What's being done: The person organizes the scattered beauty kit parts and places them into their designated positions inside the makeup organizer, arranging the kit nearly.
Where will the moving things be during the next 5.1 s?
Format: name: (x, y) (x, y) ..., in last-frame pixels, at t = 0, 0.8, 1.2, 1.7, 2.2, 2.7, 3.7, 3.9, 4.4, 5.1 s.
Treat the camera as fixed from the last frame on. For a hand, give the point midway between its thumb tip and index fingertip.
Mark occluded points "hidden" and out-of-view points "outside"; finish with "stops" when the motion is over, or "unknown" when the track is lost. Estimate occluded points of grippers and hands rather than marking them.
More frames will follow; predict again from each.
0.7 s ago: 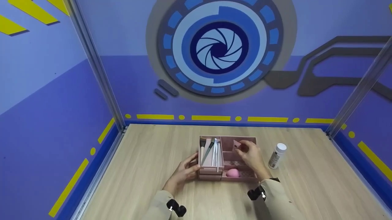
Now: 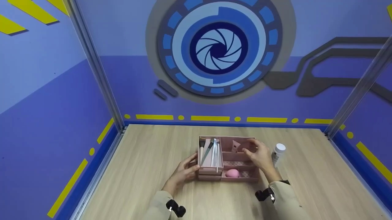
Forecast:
white-capped cosmetic bottle: (277, 154) (277, 154) (277, 154) (277, 154) (277, 154) (277, 154) (276, 156) (277, 156) (277, 156) (273, 146)
right hand: (247, 147) (254, 144) (260, 142) (270, 141) (275, 143) (278, 145) (281, 150) (281, 150) (281, 152) (277, 144)

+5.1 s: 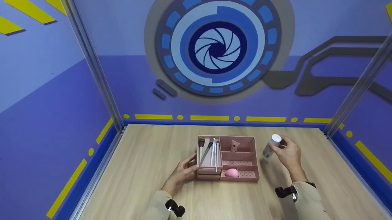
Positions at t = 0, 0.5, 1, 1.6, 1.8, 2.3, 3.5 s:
white-capped cosmetic bottle: (272, 146) (264, 139) (257, 137) (253, 140) (253, 140) (253, 142) (251, 145)
right hand: (276, 143) (268, 137) (262, 134) (257, 137) (256, 138) (256, 141) (254, 143)

